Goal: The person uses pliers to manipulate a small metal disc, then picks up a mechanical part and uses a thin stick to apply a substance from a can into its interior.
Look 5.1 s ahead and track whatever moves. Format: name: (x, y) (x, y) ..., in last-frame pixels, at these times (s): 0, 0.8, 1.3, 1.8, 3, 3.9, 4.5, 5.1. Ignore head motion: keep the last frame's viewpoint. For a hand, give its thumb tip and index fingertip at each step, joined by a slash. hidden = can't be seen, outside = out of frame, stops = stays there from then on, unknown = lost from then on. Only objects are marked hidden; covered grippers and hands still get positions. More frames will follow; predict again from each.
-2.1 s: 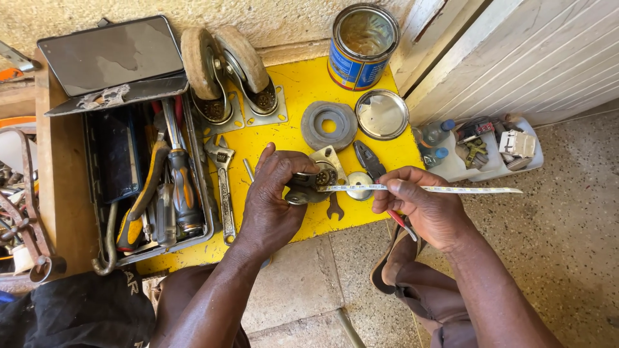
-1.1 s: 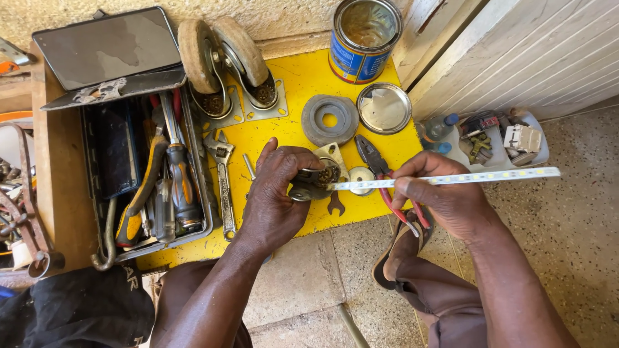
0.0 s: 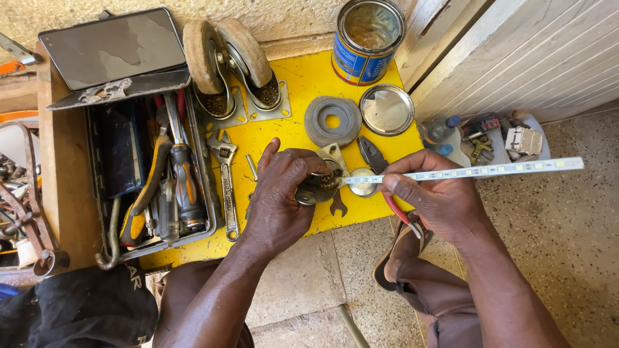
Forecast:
metal caster bracket without wheel: (321, 178) (320, 179) (320, 179) (320, 179) (318, 179) (313, 173) (305, 171) (302, 172)
thin white LED strip stick: (458, 173) (454, 179) (448, 192) (445, 193) (460, 187) (427, 167) (434, 173) (424, 171)
left hand: (319, 183)/(330, 171) (322, 185)/(330, 169) (323, 186)/(330, 168) (325, 185)/(331, 169) (312, 188)/(329, 166) (297, 191)/(307, 153) (293, 185)/(298, 147) (292, 184)/(296, 147)
right hand: (388, 185)/(384, 176) (385, 187)/(381, 181) (377, 197)/(374, 189) (375, 197)/(372, 189) (393, 191)/(392, 184) (384, 168)/(381, 160) (391, 174)/(386, 162) (385, 170)/(382, 161)

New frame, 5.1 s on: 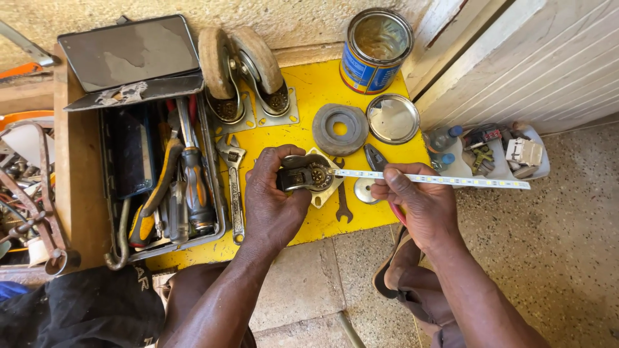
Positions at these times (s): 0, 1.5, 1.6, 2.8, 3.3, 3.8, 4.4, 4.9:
metal caster bracket without wheel: (310, 177) (329, 177) (330, 178) (329, 174) (329, 176) (330, 181) stops
thin white LED strip stick: (429, 179) (442, 177) (437, 179) (440, 179) (440, 182) (463, 172) (473, 182) (454, 203)
left hand: (300, 188)/(305, 152) (332, 183)/(339, 174) (334, 184)/(339, 174) (326, 182)/(332, 170) (322, 185)/(329, 169) (323, 190)/(331, 170) (318, 193)/(328, 166) (317, 198)/(328, 163)
right hand: (391, 177)/(387, 168) (389, 187)/(382, 177) (385, 187)/(377, 178) (389, 184)/(383, 175) (382, 189)/(377, 179) (394, 186)/(390, 176) (400, 184)/(393, 175) (375, 195)/(379, 181)

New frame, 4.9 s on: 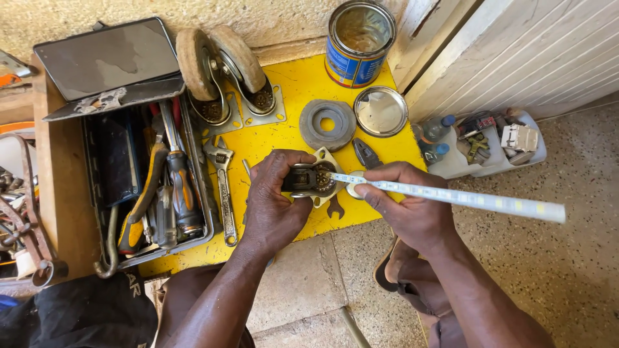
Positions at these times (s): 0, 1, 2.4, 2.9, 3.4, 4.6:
metal caster bracket without wheel: (313, 179) (312, 190) (311, 191) (314, 191) (320, 196) (324, 202)
thin white LED strip stick: (441, 194) (428, 254) (427, 219) (451, 202) (455, 213) (466, 203)
left hand: (305, 196)/(313, 160) (299, 210)/(310, 165) (313, 209)/(311, 168) (310, 212)/(317, 170) (314, 221)/(331, 178) (329, 217)/(342, 195)
right hand: (362, 189)/(366, 176) (360, 215)/(354, 203) (362, 200)/(355, 189) (381, 194)/(376, 185) (370, 194)/(366, 186) (375, 197)/(368, 193)

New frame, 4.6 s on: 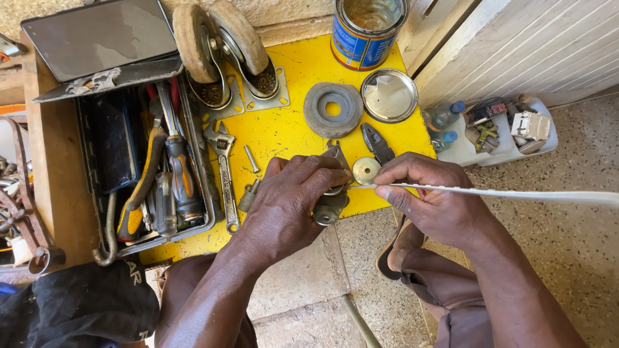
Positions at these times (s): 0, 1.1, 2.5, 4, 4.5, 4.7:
thin white LED strip stick: (482, 192) (454, 169) (429, 252) (462, 191) (470, 180) (453, 172)
left hand: (336, 206)/(350, 183) (343, 213)/(337, 161) (315, 201)/(336, 159) (314, 199)/(337, 161) (336, 207)/(339, 167) (333, 206)/(344, 171)
right hand: (383, 185)/(377, 181) (405, 179)/(393, 171) (367, 208)/(369, 201) (387, 190)/(388, 181) (415, 188)/(408, 179) (410, 182)/(401, 179)

